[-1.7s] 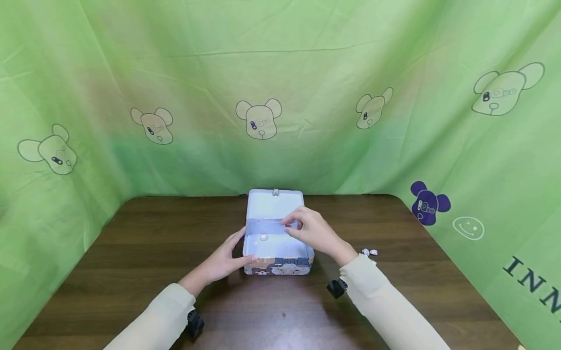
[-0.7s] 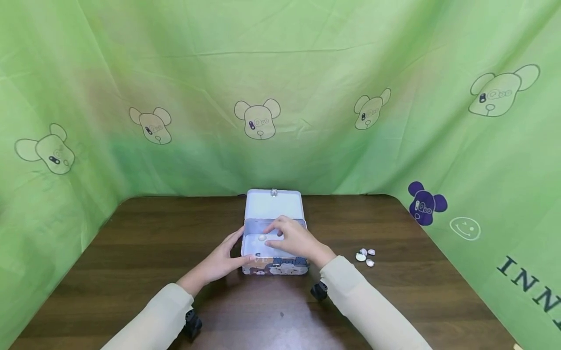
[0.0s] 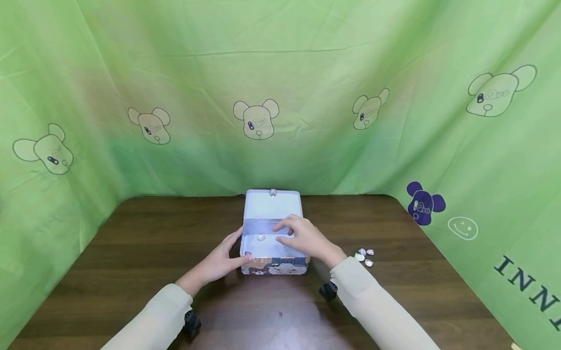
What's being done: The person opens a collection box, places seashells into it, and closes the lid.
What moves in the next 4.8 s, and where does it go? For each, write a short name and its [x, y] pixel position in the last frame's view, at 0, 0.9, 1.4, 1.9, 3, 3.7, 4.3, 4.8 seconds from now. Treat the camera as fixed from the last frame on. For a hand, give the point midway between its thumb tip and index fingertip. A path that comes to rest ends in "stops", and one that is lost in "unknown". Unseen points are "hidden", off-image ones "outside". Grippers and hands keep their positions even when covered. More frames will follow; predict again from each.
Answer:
larger white seashell: [359, 257] [359, 257] [359, 257] [359, 257] [359, 254] [351, 241] [325, 232] [303, 228]
right hand: [290, 235] [340, 231] [362, 239] [370, 254] [371, 256] [362, 242] [336, 232] [315, 228]

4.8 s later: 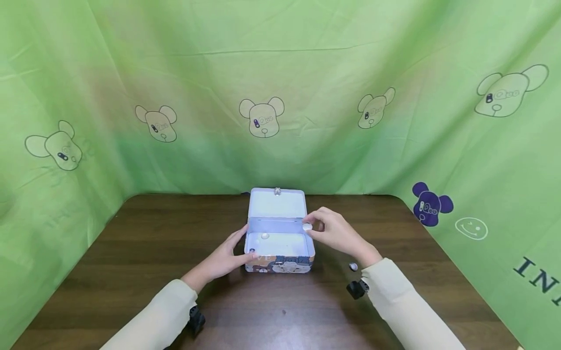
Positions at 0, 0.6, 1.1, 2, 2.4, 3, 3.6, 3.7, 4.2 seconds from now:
larger white seashell: [308, 227] [285, 229] [277, 232] [269, 252] stops
right hand: [319, 227] [297, 229] [290, 232] [304, 228] [321, 227] [353, 234] [363, 265] [364, 269] [364, 270]

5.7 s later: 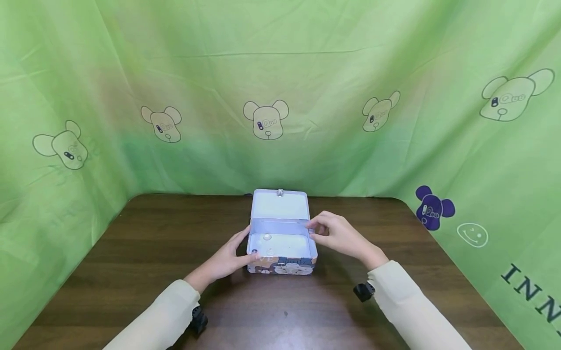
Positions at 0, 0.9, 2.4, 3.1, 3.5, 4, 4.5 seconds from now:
small purple-white seashell: [311, 230] [283, 234] hidden hidden hidden hidden hidden
right hand: [323, 233] [295, 236] [324, 236] [361, 242] [374, 248] [379, 256] [378, 254]

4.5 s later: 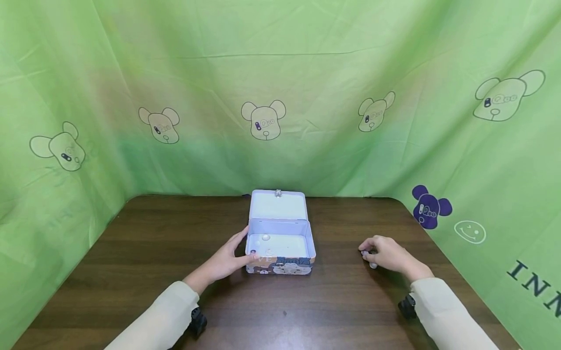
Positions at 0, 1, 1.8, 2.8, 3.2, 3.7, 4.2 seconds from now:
small purple-white seashell: [365, 254] [335, 236] [300, 230] [289, 247] stops
right hand: [376, 253] [347, 236] [314, 232] [295, 240] [299, 239] [313, 237] [348, 238]

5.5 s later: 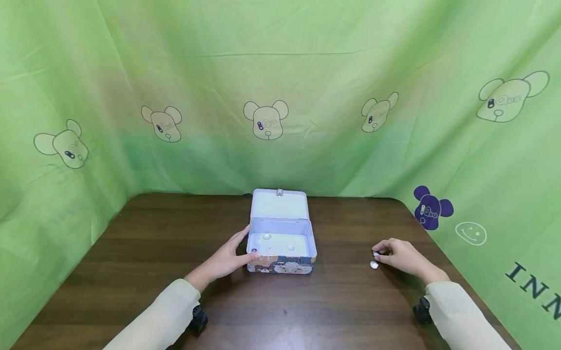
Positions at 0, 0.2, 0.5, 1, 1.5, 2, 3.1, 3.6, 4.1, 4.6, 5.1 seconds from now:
small purple-white seashell: [376, 254] [376, 254] [376, 254] [365, 244] [337, 235] [308, 234] hidden hidden hidden hidden hidden
right hand: [388, 255] [388, 256] [388, 255] [377, 244] [350, 236] [320, 233] [299, 237] [305, 236] [324, 238] [354, 244] [375, 253]

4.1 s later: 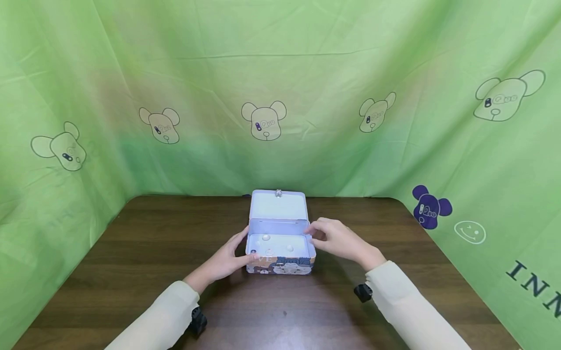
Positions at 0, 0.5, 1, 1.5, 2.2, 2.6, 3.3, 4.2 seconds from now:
small white seashell: [373, 265] [373, 265] [373, 265] [373, 264] [372, 263] [364, 254] [329, 240] [287, 238]
right hand: [323, 238] [353, 244] [374, 253] [383, 264] [382, 262] [374, 253] [341, 241] [300, 239]

